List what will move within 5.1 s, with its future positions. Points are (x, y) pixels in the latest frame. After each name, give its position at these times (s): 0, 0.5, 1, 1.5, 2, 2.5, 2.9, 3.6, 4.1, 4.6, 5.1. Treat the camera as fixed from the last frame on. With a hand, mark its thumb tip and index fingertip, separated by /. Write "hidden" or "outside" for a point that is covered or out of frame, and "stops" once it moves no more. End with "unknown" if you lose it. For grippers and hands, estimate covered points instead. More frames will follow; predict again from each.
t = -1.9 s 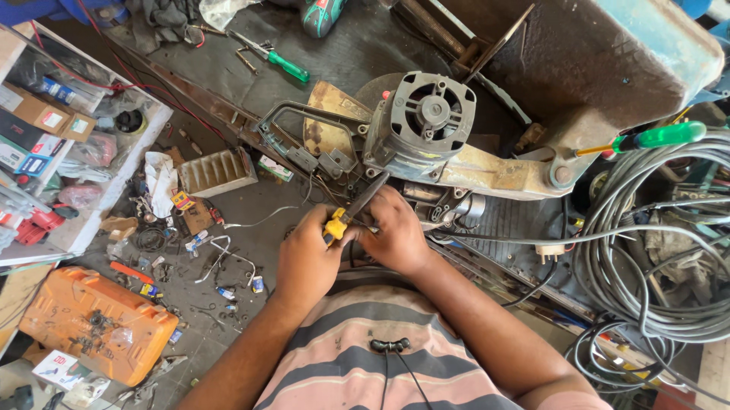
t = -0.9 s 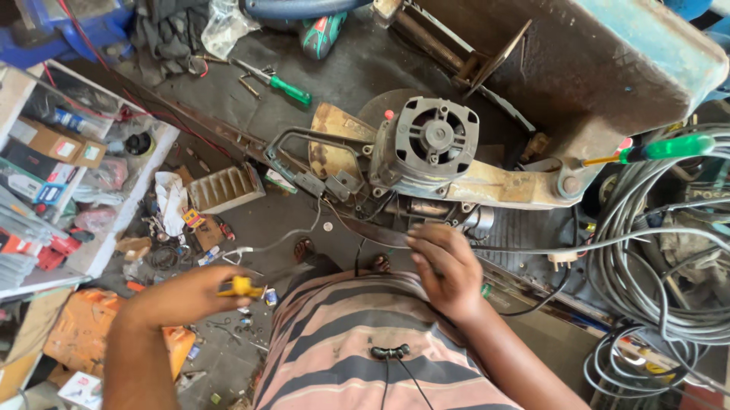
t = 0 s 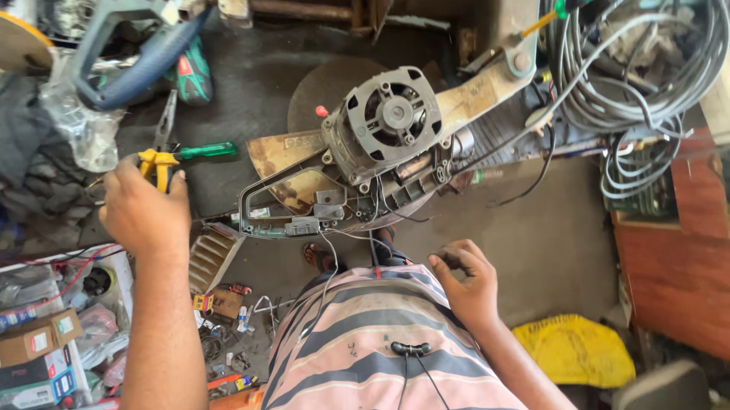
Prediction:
yellow-handled needle-nose pliers: (159, 154) (166, 161) (161, 162) (158, 156) (94, 222) (321, 321) (234, 308) (124, 194) (165, 273) (343, 293) (354, 235)
thin black motor wire: (401, 215) (401, 215) (401, 215) hidden hidden hidden hidden (397, 230) hidden hidden hidden
thin brown switch wire: (363, 237) (357, 239) (334, 244) (340, 237) (347, 237) (349, 237) (346, 236) (343, 232) (342, 231) (342, 233) hidden
left hand: (184, 170)/(135, 156) (181, 189)/(152, 170) (205, 194)/(165, 172) (195, 183)/(125, 150) (143, 215)/(131, 197) (339, 309)/(325, 314) (245, 282)/(241, 278) (158, 186)/(121, 199) (180, 248)/(176, 251) (355, 290)/(327, 274) (353, 256)/(306, 240)
right hand: (433, 260)/(437, 257) (391, 276)/(397, 272) (386, 239)/(369, 222) (393, 222)/(389, 209) (384, 239)/(377, 226) (385, 231)/(382, 224) (387, 234)/(383, 230) (402, 244)/(389, 238) (387, 248)/(386, 242) (374, 230)/(374, 228) (375, 220)/(370, 216)

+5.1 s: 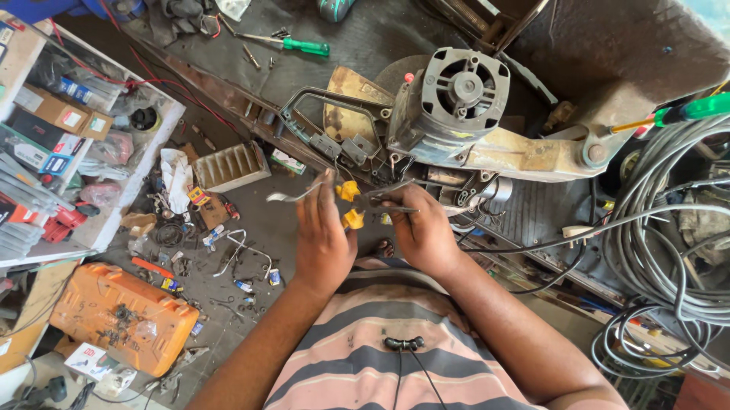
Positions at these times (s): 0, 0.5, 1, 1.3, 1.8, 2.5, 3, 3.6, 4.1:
yellow-handled needle-nose pliers: (365, 202) (358, 211) (332, 184) (294, 266) (246, 67) (352, 41) stops
thin black motor wire: hidden hidden hidden hidden (421, 204) (398, 235) (394, 217) (403, 179) (389, 197)
thin brown switch wire: hidden hidden hidden (362, 189) (369, 194) (369, 194) (370, 192) (371, 189) (369, 209)
left hand: (349, 224)/(328, 172) (356, 230)/(354, 215) (355, 191)/(352, 184) (289, 282)/(302, 262) (253, 83)/(234, 49) (356, 135)/(359, 116) (369, 210)/(369, 202) (367, 186)/(369, 179) (371, 214)/(369, 206)
right hand: (390, 207)/(389, 200) (361, 241)/(380, 205) (360, 200)/(396, 198) (396, 213)/(393, 204) (424, 242)/(429, 240) (385, 266)/(385, 263) (374, 255)/(380, 252) (387, 200)/(395, 194) (387, 241)/(394, 246)

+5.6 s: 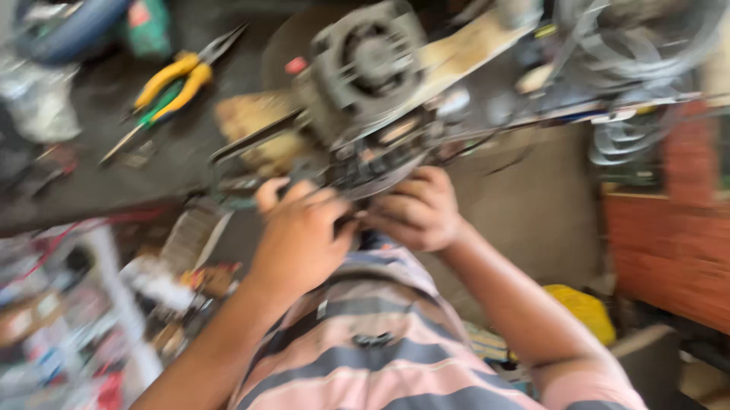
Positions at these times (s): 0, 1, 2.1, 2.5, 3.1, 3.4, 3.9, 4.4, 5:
right hand: (374, 221)/(369, 219) (377, 220)/(377, 205) (361, 223)/(368, 206) (361, 228)/(364, 216) (364, 228)/(367, 221) (363, 229)/(357, 222) (365, 229)/(362, 222) (360, 232)/(370, 220) (364, 232)/(355, 226)

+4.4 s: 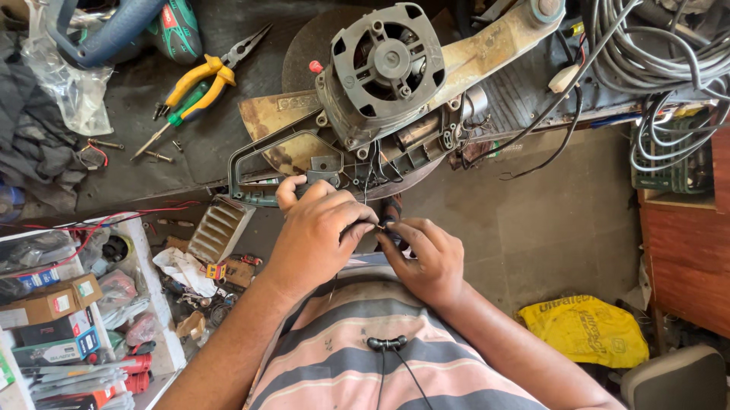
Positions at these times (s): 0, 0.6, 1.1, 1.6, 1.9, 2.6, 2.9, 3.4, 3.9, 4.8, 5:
thin black motor wire: (367, 188) (367, 186) (367, 187) (367, 188) (367, 190) (371, 196) (373, 178) (389, 165) (382, 158) stops
thin brown switch wire: hidden hidden hidden hidden hidden (365, 221) (348, 200) (350, 202) (341, 200) (330, 201) (327, 201)
left hand: (368, 229)/(370, 223) (366, 229)/(369, 223) (366, 229)/(370, 222) (368, 227)/(369, 222) (367, 231)/(370, 223) (362, 239)/(352, 202) (395, 246)/(350, 220) (393, 224)/(355, 233) (386, 213)/(373, 192) (366, 193)/(371, 190) (366, 196)/(368, 195)
right hand: (379, 236)/(390, 224) (383, 236)/(375, 230) (380, 235)/(387, 231) (381, 239)/(391, 217) (381, 234)/(384, 226) (404, 208)/(379, 225) (370, 205)/(374, 226) (387, 190)/(398, 204) (382, 188)/(389, 190) (384, 188)/(392, 192) (383, 192)/(395, 200)

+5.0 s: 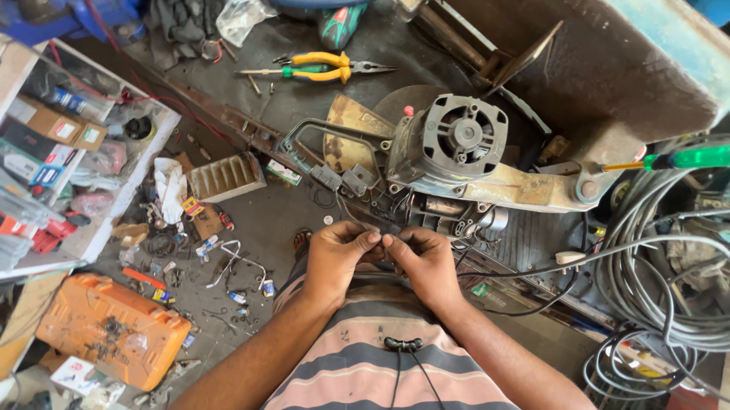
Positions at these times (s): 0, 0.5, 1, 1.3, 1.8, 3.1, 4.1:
roll of black electrical tape: hidden hidden hidden hidden hidden (722, 275) (361, 333)
thin black motor wire: (406, 216) (402, 218) (412, 220) (410, 221) hidden hidden (405, 236)
thin brown switch wire: (348, 211) hidden hidden hidden hidden (365, 230) (365, 230)
left hand: (375, 231)/(377, 233) (367, 249)/(358, 252) (387, 251)/(387, 236) (380, 243)/(384, 239) (378, 246)/(374, 237) (410, 331)/(413, 317) (352, 368)/(350, 346)
right hand: (389, 240)/(392, 254) (372, 263)/(384, 242) (389, 265)/(399, 258) (388, 264)/(395, 253) (397, 268)/(405, 264) (714, 273)/(701, 256) (388, 330)/(387, 324)

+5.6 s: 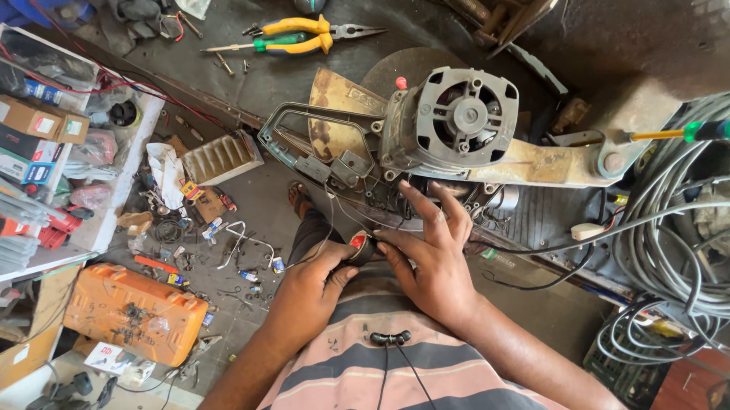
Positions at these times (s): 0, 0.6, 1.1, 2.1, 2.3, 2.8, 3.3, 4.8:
roll of black electrical tape: (362, 246) (392, 234) (387, 220) (361, 261) (367, 210) (373, 238) (366, 249) (374, 224)
thin black motor wire: (403, 214) (402, 202) (402, 192) stops
left hand: (353, 270)/(352, 252) (387, 261)/(372, 222) (385, 257)/(391, 209) (365, 275)/(364, 234) (376, 232)/(366, 195) (361, 240)/(381, 217) (361, 238)/(373, 227) (382, 237)/(376, 206)
right hand: (384, 250)/(382, 234) (393, 259)/(393, 237) (384, 250)/(392, 237) (383, 241)/(385, 230) (381, 247)/(385, 236) (384, 235)/(390, 226) stops

